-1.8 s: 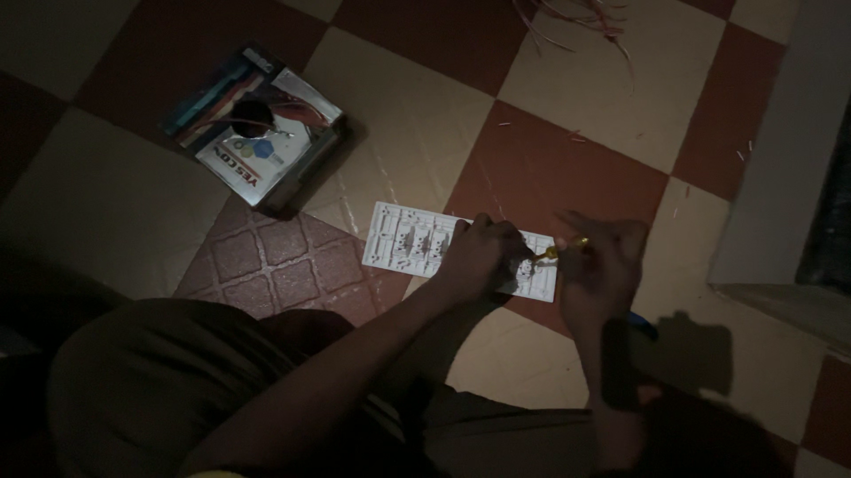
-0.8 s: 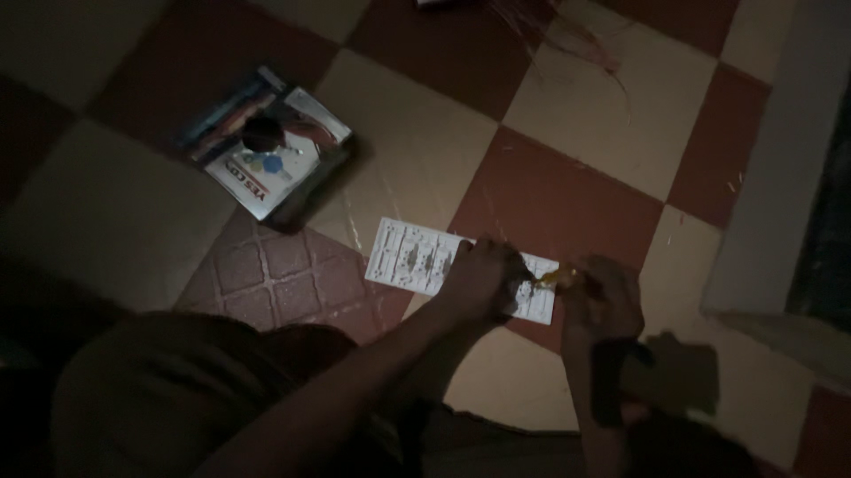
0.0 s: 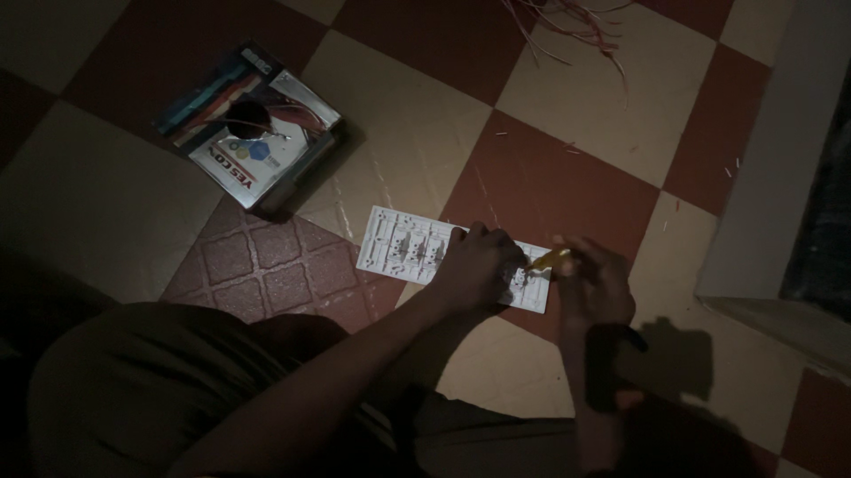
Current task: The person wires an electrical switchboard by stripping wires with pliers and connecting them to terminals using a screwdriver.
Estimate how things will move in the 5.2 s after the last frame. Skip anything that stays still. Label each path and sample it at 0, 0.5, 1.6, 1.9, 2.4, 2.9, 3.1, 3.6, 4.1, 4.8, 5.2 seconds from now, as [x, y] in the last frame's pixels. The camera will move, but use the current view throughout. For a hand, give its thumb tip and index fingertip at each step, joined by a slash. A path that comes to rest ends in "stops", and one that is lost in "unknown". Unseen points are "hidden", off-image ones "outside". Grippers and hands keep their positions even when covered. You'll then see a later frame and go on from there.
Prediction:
yellow-handled screwdriver: [548, 259] [550, 260] [545, 265] [548, 261] [545, 267] [566, 266] [528, 270] [545, 274] [531, 268] [529, 261] [529, 258]
left hand: [502, 298]/[521, 266] [503, 292]/[522, 262] [499, 300]/[520, 264] [501, 298]/[520, 263] [498, 302]/[518, 266] [501, 286]/[521, 269] [504, 287]/[526, 262] [484, 279]/[516, 271] [490, 281]/[513, 270] [523, 268]/[536, 247] [527, 265]/[537, 225]
right hand: [564, 262]/[570, 244] [557, 259]/[568, 241] [561, 259]/[569, 247] [573, 261]/[577, 245] [546, 261]/[568, 243] [627, 273]/[635, 261] [607, 275]/[616, 264] [563, 270]/[593, 258] [542, 266]/[551, 247] [528, 268]/[525, 255] [522, 268]/[526, 250]

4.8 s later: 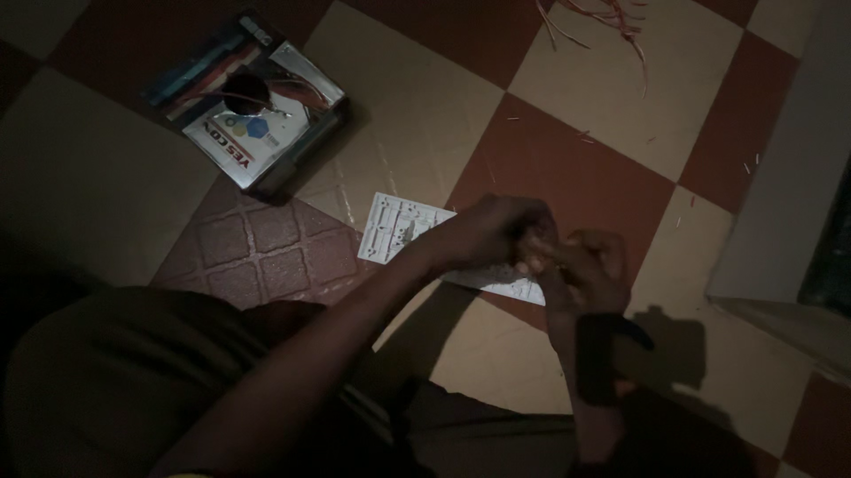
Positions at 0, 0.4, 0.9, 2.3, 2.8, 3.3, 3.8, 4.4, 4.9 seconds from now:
left hand: [531, 255]/[546, 234] [535, 252]/[547, 211] [532, 255]/[558, 197] [536, 256]/[551, 210] [537, 260]/[550, 212] [537, 262]/[557, 208] [526, 256]/[556, 194] [538, 251]/[552, 211] [548, 249]/[558, 199]
right hand: [538, 255]/[535, 242] [532, 255]/[537, 236] [531, 254]/[541, 229] [533, 255]/[543, 235] [545, 249]/[548, 228] [548, 249]/[555, 233] [549, 267]/[551, 235] [527, 251]/[544, 227] [544, 245]/[566, 230]

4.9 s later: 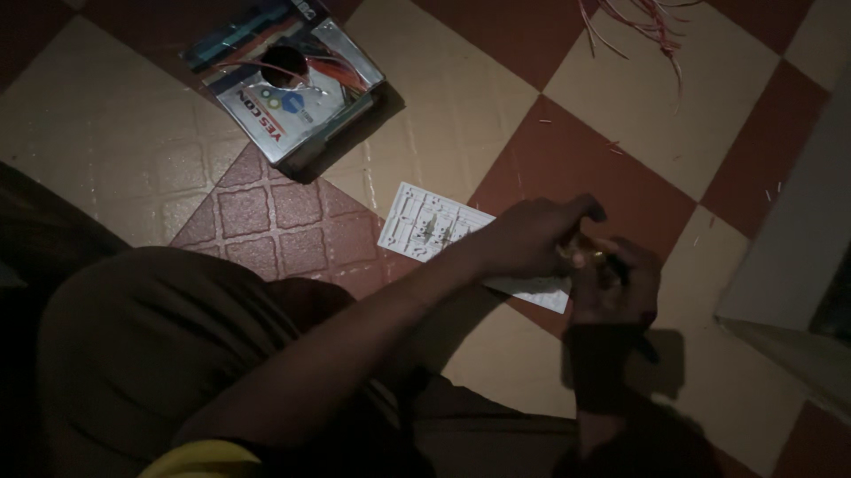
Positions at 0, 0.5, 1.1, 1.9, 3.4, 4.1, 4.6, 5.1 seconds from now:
yellow-handled screwdriver: [585, 252] [576, 259] [577, 253] [581, 256] [553, 247] [565, 240] [556, 237] [566, 237]
left hand: [581, 263]/[598, 216] [564, 274]/[596, 205] [564, 268]/[594, 229] [555, 266]/[563, 250] [534, 259]/[541, 250] [551, 245]/[557, 215] [555, 247]/[566, 178] [564, 236]/[578, 203]
right hand: [579, 259]/[603, 247] [578, 265]/[604, 239] [581, 265]/[596, 246] [595, 263]/[618, 244] [567, 261]/[584, 247] [577, 248]/[590, 225] [572, 236]/[585, 221] [568, 242]/[580, 228]

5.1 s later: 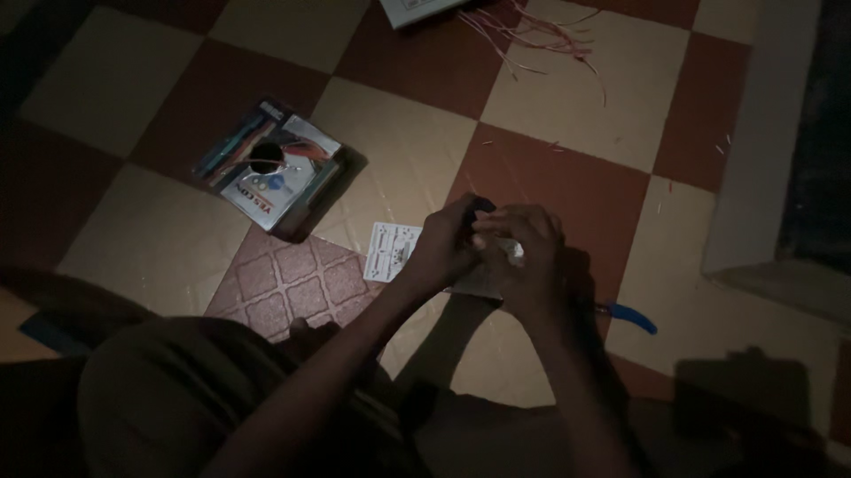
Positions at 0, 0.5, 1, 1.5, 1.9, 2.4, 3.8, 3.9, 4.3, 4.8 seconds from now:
yellow-handled screwdriver: [481, 236] [481, 244] [476, 240] [477, 238] [487, 238] [489, 245] [468, 244] [458, 246] [455, 235] [454, 247]
left hand: [487, 237]/[487, 207] [485, 253]/[488, 200] [480, 249]/[493, 193] [480, 249]/[486, 196] [483, 253]/[484, 217] [488, 264]/[486, 220] [465, 254]/[458, 242] [457, 260]/[455, 245] [460, 248]/[454, 232] [455, 265]/[448, 243]
right hand: [477, 239]/[480, 225] [489, 245]/[483, 227] [486, 243]/[477, 226] [468, 245]/[478, 224] [474, 243]/[482, 221] [481, 241]/[488, 219] [456, 248]/[455, 225] [465, 254]/[462, 238] [453, 240]/[450, 217] [444, 253]/[443, 226]

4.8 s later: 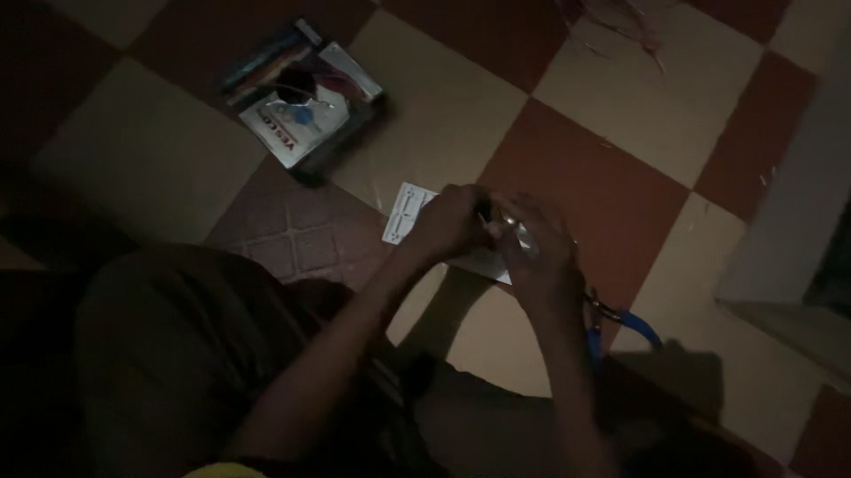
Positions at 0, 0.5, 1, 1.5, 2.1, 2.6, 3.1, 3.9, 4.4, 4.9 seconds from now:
left hand: [492, 241]/[487, 216] [494, 229]/[494, 199] [499, 237]/[494, 219] [497, 246]/[497, 218] [493, 236]/[492, 216] [497, 232]/[497, 197] [496, 229]/[500, 203] [490, 242]/[497, 206] [484, 231]/[496, 214] [480, 229]/[490, 213]
right hand: [494, 229]/[499, 200] [493, 227]/[497, 201] [499, 223]/[513, 206] [491, 228]/[506, 213] [501, 225]/[504, 204] [500, 222]/[503, 203] [505, 220]/[509, 199] [506, 223]/[517, 202] [508, 217]/[511, 199] [502, 216]/[505, 198]

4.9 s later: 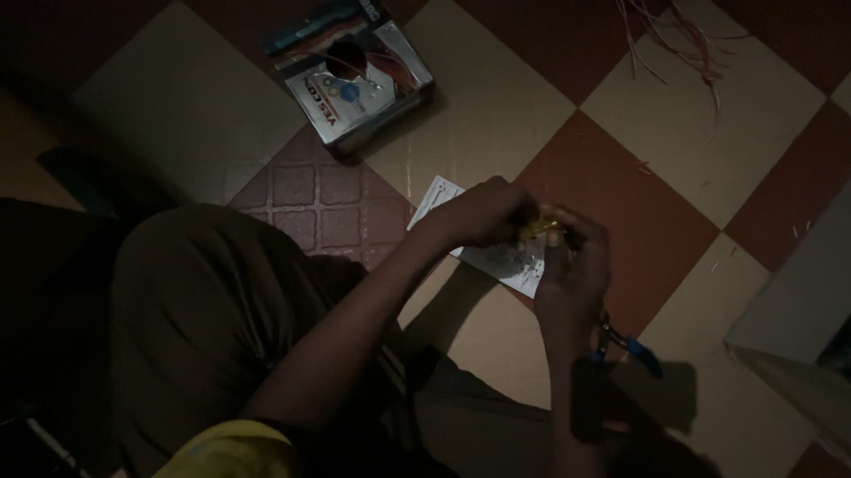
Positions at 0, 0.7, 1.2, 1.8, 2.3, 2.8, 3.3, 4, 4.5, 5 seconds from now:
yellow-handled screwdriver: [539, 228] [522, 225] [533, 229] [539, 222] [542, 215] [535, 212] [523, 212] stops
left hand: [517, 238]/[529, 224] [516, 232]/[512, 224] [526, 233]/[534, 193] [529, 240]/[519, 174] [535, 227]/[530, 190] [527, 227]/[530, 193] [527, 227]/[525, 172] [525, 221]/[521, 170] [530, 218]/[519, 153] [518, 228]/[521, 153]
right hand: [551, 231]/[558, 214] [528, 236]/[541, 217] [530, 234]/[538, 218] [546, 225]/[558, 198] [549, 219]/[551, 198] [533, 217]/[543, 200] [523, 219]/[535, 201] stops

